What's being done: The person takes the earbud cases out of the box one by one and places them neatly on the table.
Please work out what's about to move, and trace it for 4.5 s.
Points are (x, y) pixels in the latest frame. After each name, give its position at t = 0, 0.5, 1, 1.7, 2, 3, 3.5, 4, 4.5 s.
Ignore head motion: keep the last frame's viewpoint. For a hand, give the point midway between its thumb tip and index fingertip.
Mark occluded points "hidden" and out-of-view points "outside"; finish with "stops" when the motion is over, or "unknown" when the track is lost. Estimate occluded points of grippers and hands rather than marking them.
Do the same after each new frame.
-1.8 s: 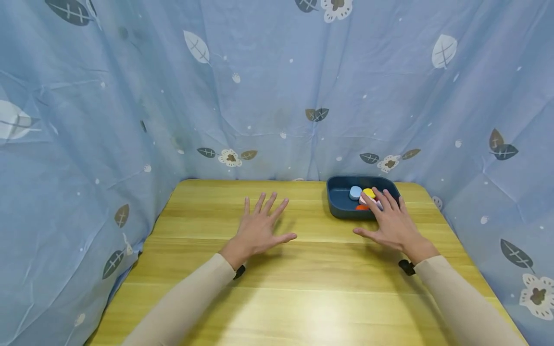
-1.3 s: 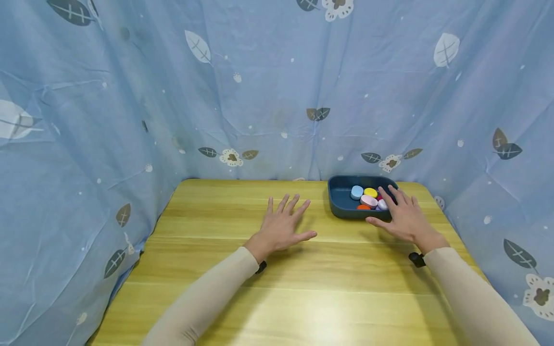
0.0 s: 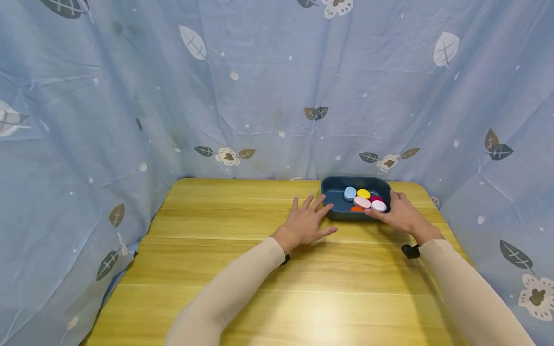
dark blue plastic box: (356, 199) (347, 204) (335, 210) (313, 220) (306, 223) (300, 226) stops
light blue earbud case: (350, 193) (341, 198) (328, 204) (308, 213) (301, 216) (296, 219) stops
white round earbud case: (378, 206) (369, 212) (356, 219) (336, 228) (328, 232) (323, 235) stops
pale pink oval earbud case: (362, 202) (353, 208) (340, 214) (319, 223) (312, 227) (306, 230) stops
yellow round earbud case: (364, 193) (355, 199) (342, 205) (323, 214) (316, 216) (311, 219) stops
orange round earbud case: (357, 210) (347, 216) (334, 223) (313, 233) (305, 237) (299, 241) stops
left hand: (333, 216) (320, 222) (304, 230) (280, 244) (271, 248) (265, 249) (272, 237) (290, 222) (299, 217)
right hand: (378, 201) (370, 208) (358, 216) (337, 226) (331, 230) (329, 225) stops

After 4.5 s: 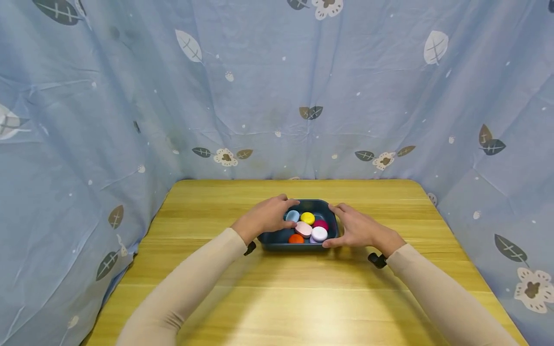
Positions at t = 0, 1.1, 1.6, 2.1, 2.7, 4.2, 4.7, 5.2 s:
light blue earbud case: (293, 217) (295, 217) (295, 217) (289, 211) (265, 206) (242, 218) stops
left hand: (295, 215) (295, 220) (296, 220) (291, 213) (264, 207) (242, 215) (267, 209) (301, 218)

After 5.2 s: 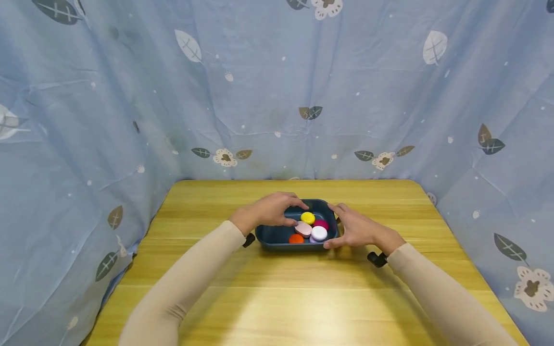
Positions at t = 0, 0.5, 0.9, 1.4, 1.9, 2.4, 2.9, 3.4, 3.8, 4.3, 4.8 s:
white round earbud case: (319, 233) (319, 233) (319, 231) (312, 225) (281, 212) (245, 206) (222, 213) (222, 217) (222, 217) hidden hidden
left hand: (301, 218) (318, 231) (320, 235) (313, 229) (281, 216) (245, 209) (223, 215) (222, 219) (223, 216) (250, 207) (288, 214)

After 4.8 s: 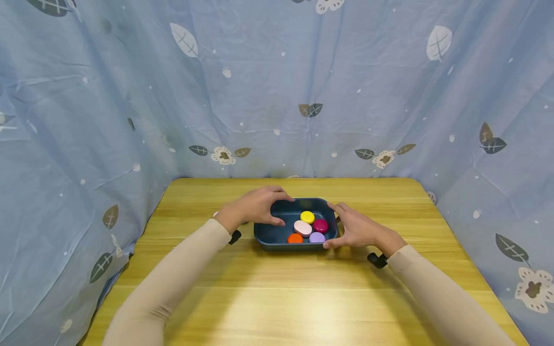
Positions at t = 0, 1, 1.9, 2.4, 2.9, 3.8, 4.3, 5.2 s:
pale pink oval earbud case: (302, 228) (305, 228) (298, 215) (278, 211) (246, 214) (210, 227) (198, 222) (198, 219)
left hand: (287, 214) (306, 232) (303, 221) (283, 216) (249, 217) (214, 229) (202, 222) (203, 212)

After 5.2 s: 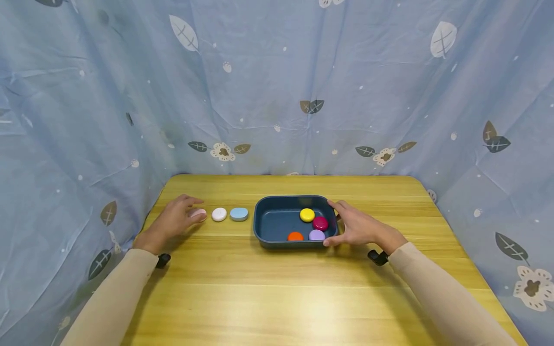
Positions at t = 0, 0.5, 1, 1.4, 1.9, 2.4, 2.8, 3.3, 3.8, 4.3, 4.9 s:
yellow round earbud case: (307, 214) (307, 214) (307, 214) (307, 214) (307, 214) (305, 222) (302, 220) (293, 215) (281, 214) (257, 214) (235, 226)
left hand: (202, 209) (238, 203) (282, 209) (305, 217) (308, 223) (305, 225) (303, 223) (293, 218) (280, 216) (255, 216) (234, 229)

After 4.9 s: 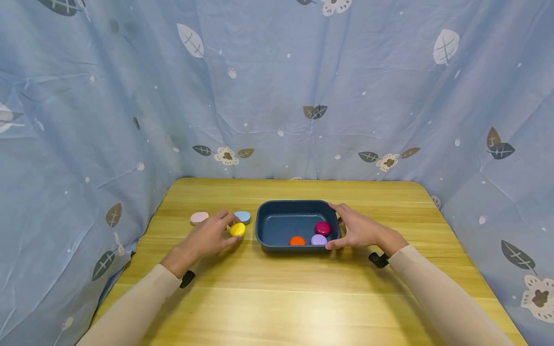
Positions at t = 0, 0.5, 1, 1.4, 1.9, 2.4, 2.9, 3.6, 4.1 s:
yellow round earbud case: (237, 229) (236, 236) stops
orange round earbud case: (298, 241) (298, 241) (298, 241) (298, 241) (298, 241) (298, 241) (299, 241) (294, 227) (276, 217)
left hand: (237, 232) (236, 238) (246, 225) (271, 220) (295, 228) (299, 241) (297, 244) (292, 229) (273, 220)

